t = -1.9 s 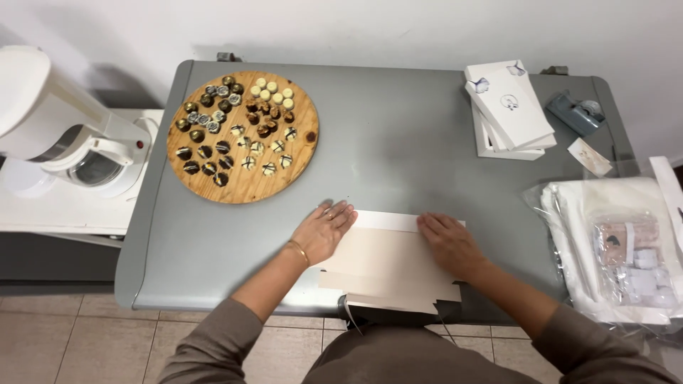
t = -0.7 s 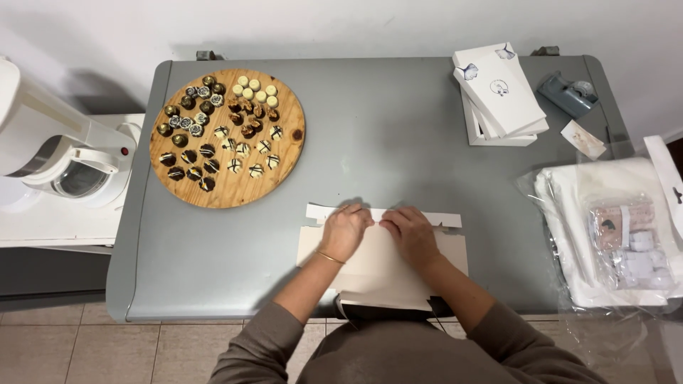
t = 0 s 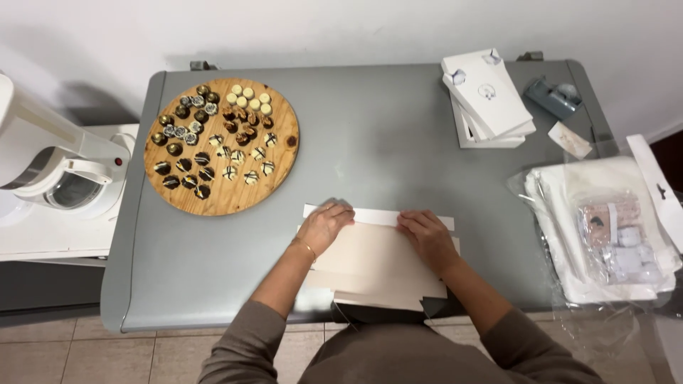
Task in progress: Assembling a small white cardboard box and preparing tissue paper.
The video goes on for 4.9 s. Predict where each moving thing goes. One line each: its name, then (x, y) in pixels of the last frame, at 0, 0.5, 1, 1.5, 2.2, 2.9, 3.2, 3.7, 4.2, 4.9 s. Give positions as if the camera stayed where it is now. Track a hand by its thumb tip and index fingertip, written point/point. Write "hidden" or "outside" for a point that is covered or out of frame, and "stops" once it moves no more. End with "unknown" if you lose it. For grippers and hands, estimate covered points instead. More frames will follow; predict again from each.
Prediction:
small white cardboard box with beige interior: (378, 259) (380, 260) (382, 254) (381, 254) (390, 187) (390, 242) (390, 244) (391, 242) (396, 255) (394, 244)
left hand: (349, 222)/(352, 216) (347, 220)/(352, 218) (350, 217)/(352, 207) (347, 213)/(345, 197) (331, 217)/(327, 203) (348, 211)/(345, 183) (359, 215)/(354, 206) (350, 216)/(353, 205) (362, 197)/(369, 188) (370, 184)/(370, 173)
right hand: (400, 229)/(401, 221) (413, 231)/(406, 221) (413, 221)/(408, 216) (417, 213)/(419, 207) (433, 158)/(435, 133) (406, 196)/(404, 187) (409, 212)/(403, 200) (369, 191)/(367, 167) (389, 225)/(376, 212) (393, 181)/(388, 174)

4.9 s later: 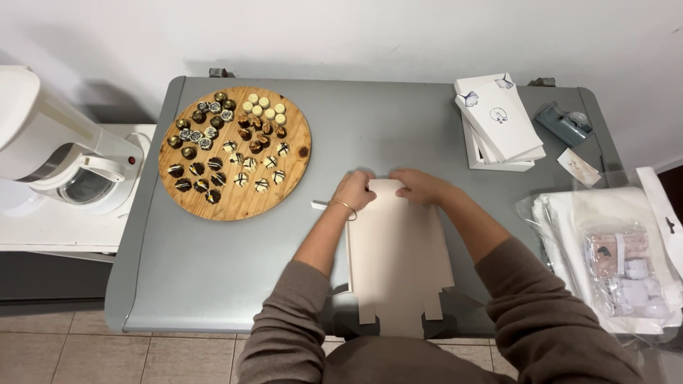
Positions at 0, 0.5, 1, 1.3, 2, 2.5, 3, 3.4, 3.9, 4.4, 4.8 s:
small white cardboard box with beige interior: (395, 256) (398, 265) (397, 260) (398, 265) (397, 262) (396, 260) (383, 180) (378, 217) (395, 257) (395, 269) (398, 267)
left hand: (374, 195)/(374, 184) (373, 226)/(378, 206) (373, 196)/(378, 187) (382, 203)/(377, 206) (372, 190)/(374, 193) (388, 199)/(390, 179) (316, 195)/(311, 183) (318, 269)/(272, 264) (345, 224)/(338, 179) (370, 250)/(358, 231) (352, 228)/(358, 221)
right hand: (397, 194)/(393, 186) (403, 213)/(392, 200) (396, 195)/(390, 188) (397, 208)/(392, 199) (398, 208)/(402, 200) (416, 187)/(438, 148) (474, 206)/(491, 182) (427, 176)/(425, 157) (409, 209)/(404, 191) (420, 242)/(411, 225) (378, 210)/(379, 185)

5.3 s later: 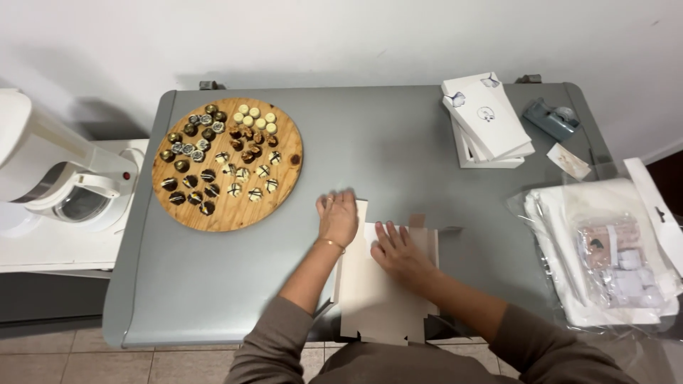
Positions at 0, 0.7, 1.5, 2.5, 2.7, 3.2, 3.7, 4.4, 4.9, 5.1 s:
small white cardboard box with beige interior: (386, 273) (398, 265) (399, 265) (401, 271) (400, 270) (400, 269) (397, 259) (397, 269) stops
left hand: (355, 209)/(355, 203) (374, 210)/(374, 199) (370, 207)/(374, 199) (371, 220)/(368, 221) (375, 207)/(376, 211) (333, 210)/(322, 202) (361, 226)/(354, 207) (363, 220)/(364, 214) (370, 222)/(367, 218) (371, 223)/(366, 223)
right hand: (384, 251)/(384, 243) (394, 208)/(391, 200) (393, 206)/(384, 197) (393, 220)/(390, 212) (397, 218)/(393, 217) (453, 202)/(459, 203) (418, 212)/(419, 206) (402, 215)/(397, 214) (383, 215)/(388, 212) (382, 223)/(385, 218)

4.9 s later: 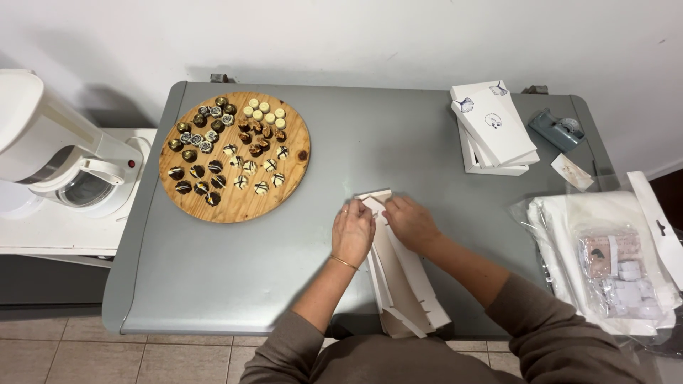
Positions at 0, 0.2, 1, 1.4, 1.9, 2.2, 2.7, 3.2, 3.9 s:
right hand: (385, 213)/(390, 210) (383, 220)/(387, 215) (392, 211)/(404, 203) (389, 219)/(386, 219) (386, 225)/(383, 225) (384, 225)/(397, 197) (387, 230)/(387, 217) (400, 232)/(389, 220) (398, 227)/(399, 223)

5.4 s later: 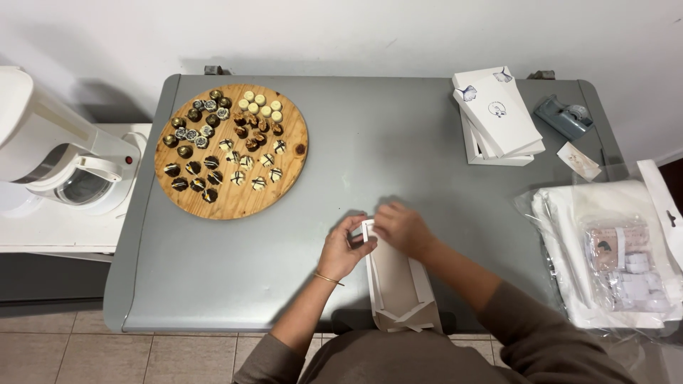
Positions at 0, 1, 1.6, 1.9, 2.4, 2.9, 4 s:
small white cardboard box with beige interior: (399, 276) (388, 252) (396, 264) (396, 267) (385, 270) (374, 273) (376, 276)
left hand: (375, 242)/(366, 218) (350, 233)/(346, 224) (379, 221)/(375, 218) (374, 228)/(379, 214) (375, 231)/(380, 230) (378, 239)/(375, 229) (366, 224)/(368, 223)
right hand: (377, 227)/(383, 228) (395, 241)/(392, 237) (395, 222)/(396, 220) (394, 227)/(395, 224) (393, 220)/(402, 210) (384, 231)/(384, 232) (386, 234)/(387, 223)

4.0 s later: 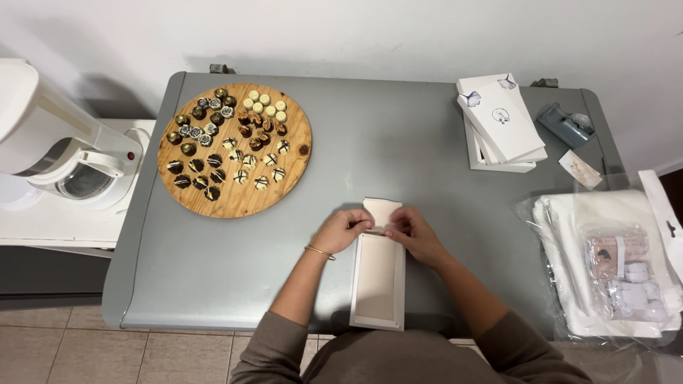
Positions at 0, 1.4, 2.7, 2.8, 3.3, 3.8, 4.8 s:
left hand: (369, 224)/(371, 224) (369, 250)/(368, 237) (362, 264)/(353, 227) (361, 263)/(353, 228) (362, 266)/(355, 230) (367, 257)/(366, 219) (396, 237)/(397, 233)
right hand: (388, 234)/(389, 224) (396, 250)/(394, 241) (375, 248)/(372, 241) (372, 243)/(373, 242) (369, 239)/(375, 239) (400, 248)/(400, 235) (397, 260)/(402, 235)

